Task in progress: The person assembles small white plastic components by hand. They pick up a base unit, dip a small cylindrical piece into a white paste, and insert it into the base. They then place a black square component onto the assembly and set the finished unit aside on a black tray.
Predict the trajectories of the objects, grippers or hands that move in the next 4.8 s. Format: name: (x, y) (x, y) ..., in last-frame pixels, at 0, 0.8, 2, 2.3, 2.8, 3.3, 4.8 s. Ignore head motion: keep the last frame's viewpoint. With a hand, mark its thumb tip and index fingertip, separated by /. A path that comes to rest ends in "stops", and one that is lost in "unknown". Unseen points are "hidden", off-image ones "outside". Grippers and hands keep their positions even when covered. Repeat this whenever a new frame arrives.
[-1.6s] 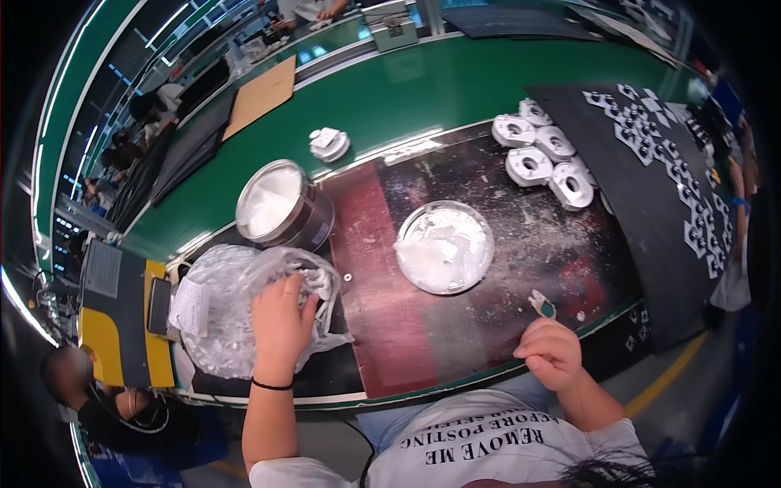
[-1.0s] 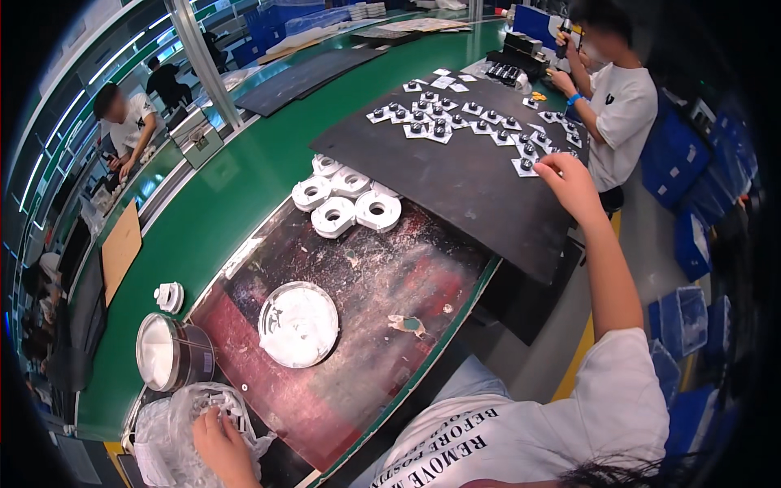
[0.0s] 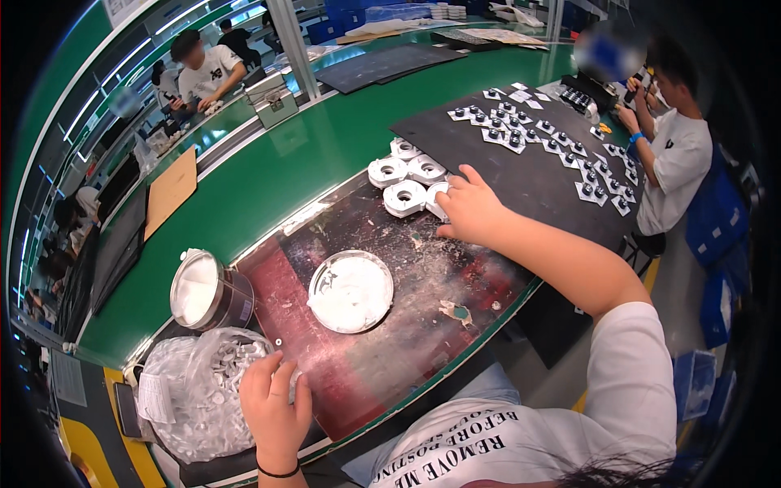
white round plastic base: (438, 199) (400, 351) (343, 383) (343, 383) (343, 383) (343, 383) (336, 383)
white square board with black knob: (620, 204) (620, 204) (611, 229) (614, 234) (613, 237) (461, 377) (322, 389)
left hand: (297, 380)/(290, 365) (423, 385)/(365, 310) (357, 420)/(298, 373) (355, 420)/(295, 379) (351, 429)/(289, 376) (413, 414)/(420, 393) (377, 395)/(301, 363)
right hand: (448, 232)/(448, 203) (441, 334)/(419, 316) (619, 260)/(609, 217) (618, 258)/(612, 225) (616, 258)/(613, 229) (480, 378)/(463, 351) (365, 394)/(339, 379)

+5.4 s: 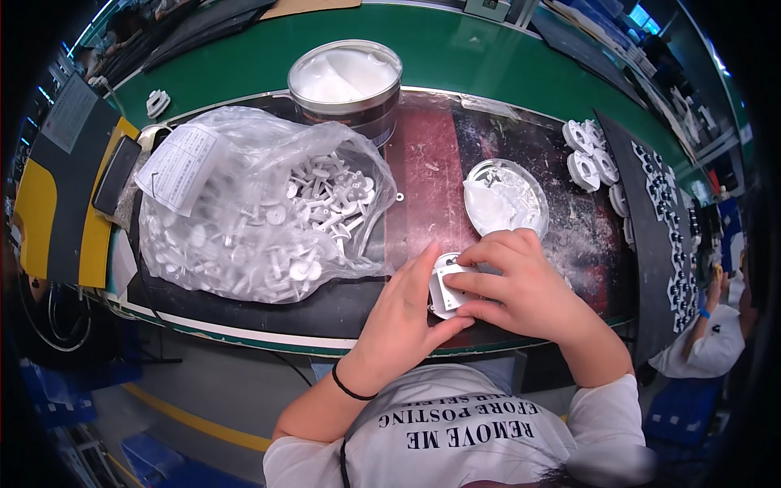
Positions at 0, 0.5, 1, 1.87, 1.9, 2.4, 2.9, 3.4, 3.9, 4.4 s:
small white plastic pin: hidden hidden hidden (556, 268) (556, 270) (523, 206) (517, 206) (520, 208) (528, 238) (470, 250)
right hand: (469, 315)/(457, 283) (470, 312)/(457, 286) (521, 327)/(532, 280) (518, 279)/(492, 264) (519, 280)/(493, 266) (523, 208)/(521, 198) (517, 208)/(515, 199) (519, 211)/(520, 199) (509, 250)/(495, 237) (462, 260)/(453, 245)

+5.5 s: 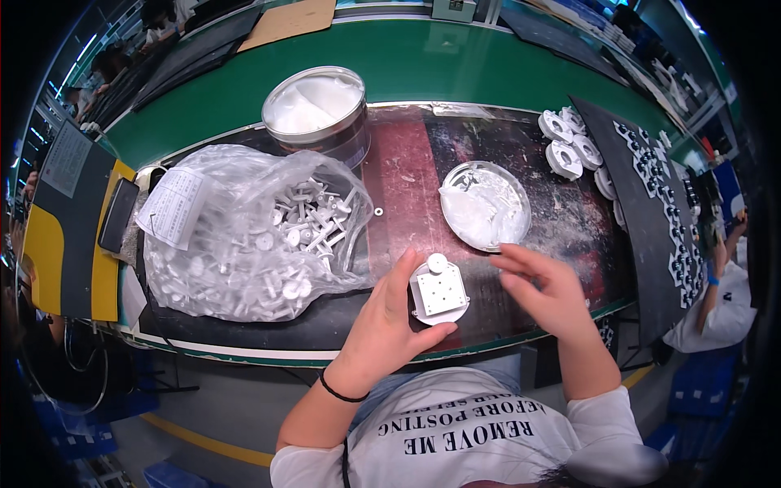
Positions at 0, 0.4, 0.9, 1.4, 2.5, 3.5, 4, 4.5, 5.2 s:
white round plastic base: (439, 294) (430, 295) (433, 298) (450, 208) (352, 83) stops
white square board with black knob: (441, 290) (431, 294) (434, 295) (451, 206) (350, 77) stops
white square board with black knob: hidden hidden (678, 301) (678, 301) (678, 301) (673, 298) (665, 296) (470, 312) (566, 293)
small white plastic pin: (437, 262) (421, 267) (428, 267) (447, 169) (344, 67) (344, 67) (344, 67) hidden hidden
left hand: (445, 327)/(408, 242) (440, 331)/(404, 244) (441, 333)/(403, 244) (471, 242)/(428, 122) (450, 244)/(481, 199) (339, 337)/(335, 304) (326, 295)/(323, 268) (327, 247)/(322, 231) (401, 227)/(400, 205)
right hand: (507, 280)/(501, 250) (524, 300)/(510, 279) (468, 282)/(450, 265) (550, 296)/(545, 281) (584, 351)/(588, 343) (667, 303)/(682, 295) (653, 314)/(673, 292) (473, 334)/(478, 300) (552, 318)/(570, 281)

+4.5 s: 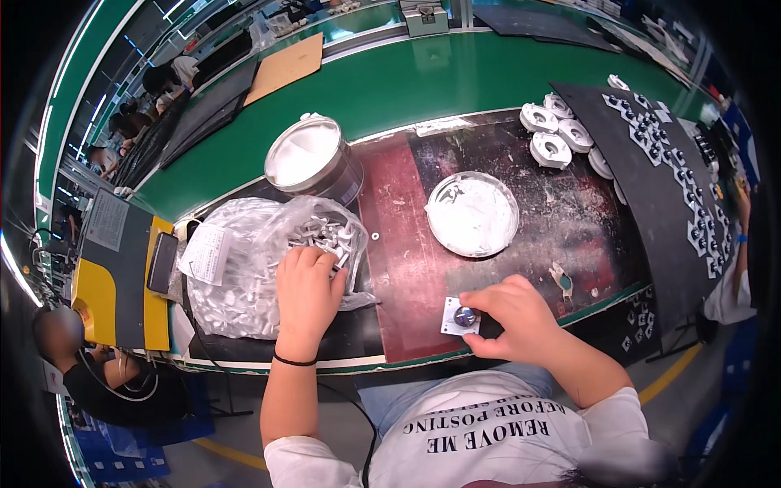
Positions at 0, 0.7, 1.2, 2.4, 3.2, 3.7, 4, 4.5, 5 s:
white round plastic base: (550, 150) (550, 150) (552, 139) (421, 303) (419, 309) (437, 309) (439, 303) (439, 303) (439, 309)
white square board with black knob: (461, 316) (562, 286) (614, 305) (527, 306) (531, 305) (523, 309) (493, 335) (469, 335) (441, 308)
left hand: (339, 274)/(333, 260) (388, 249)/(382, 231) (548, 160)/(548, 152) (406, 332)/(418, 312) (423, 349)/(409, 343) (440, 339)/(422, 306) (465, 345)/(471, 329) (453, 348)/(452, 348) (454, 344)/(414, 273)
right hand: (472, 336)/(468, 304) (556, 312)/(568, 273) (601, 330)/(621, 292) (529, 332)/(543, 291) (532, 331)/(545, 285) (532, 336)/(530, 272) (508, 356)/(488, 279) (468, 375)/(455, 296) (457, 328)/(440, 301)

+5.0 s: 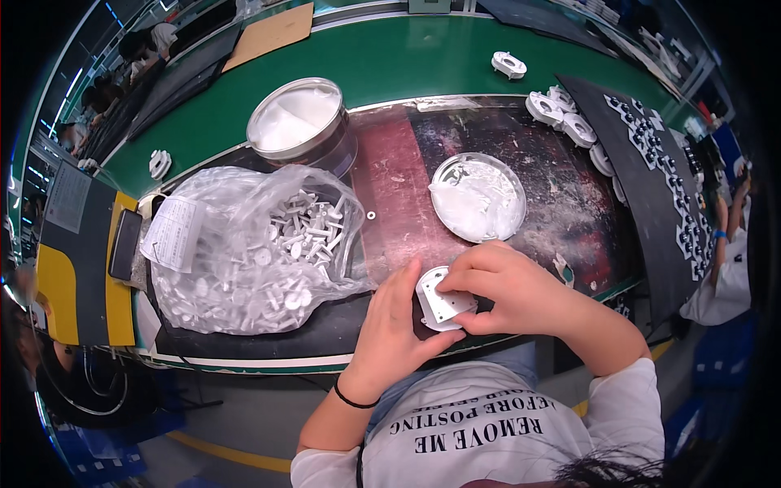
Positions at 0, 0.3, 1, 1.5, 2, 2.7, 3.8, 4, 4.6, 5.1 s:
white round plastic base: (509, 65) (509, 65) (509, 65) (509, 65) (509, 65) (509, 65) (360, 77) (369, 75) (353, 75) (519, 123)
left hand: (455, 335)/(417, 259) (457, 332)/(421, 261) (452, 334)/(410, 256) (451, 333)/(411, 256) (453, 332)/(412, 260) (449, 333)/(414, 259) (370, 330)/(352, 286) (346, 293)/(334, 255) (343, 301)/(337, 270) (324, 223)/(318, 210)
right hand: (464, 320)/(448, 290) (464, 320)/(451, 299) (466, 322)/(450, 301) (463, 322)/(451, 302) (461, 326)/(449, 310) (459, 327)/(453, 305) (361, 88)/(368, 75) (393, 84)/(389, 81) (360, 89)/(354, 77) (523, 140)/(520, 122)

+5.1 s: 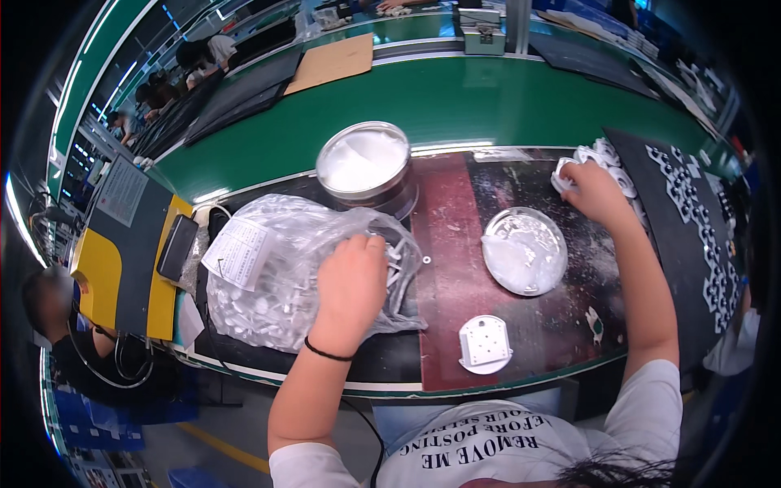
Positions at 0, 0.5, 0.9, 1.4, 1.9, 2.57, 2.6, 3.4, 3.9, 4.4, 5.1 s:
small white plastic pin: hidden hidden (519, 337) (537, 344) hidden hidden hidden hidden hidden hidden hidden
small white plastic pin: hidden hidden (432, 223) (393, 274) (359, 316) (511, 311) (524, 298) (523, 250) (522, 247) (520, 245) (498, 317)
left hand: (380, 261)/(375, 248) (402, 259)/(405, 247) (435, 253)/(445, 240) (390, 291)/(396, 285) (355, 331)/(354, 333) (474, 352)/(483, 348) (469, 349)/(476, 342) (475, 391)/(472, 310) (473, 387)/(471, 310) stops
right hand: (568, 194)/(567, 175) (567, 287)/(560, 267) (481, 254)/(465, 255) (532, 348)/(532, 334) (456, 297)/(453, 283) (509, 325)/(489, 314) (521, 313)/(506, 300) (530, 254)/(528, 245) (530, 254)/(528, 245) (532, 253)/(530, 244) (502, 326)/(490, 311)

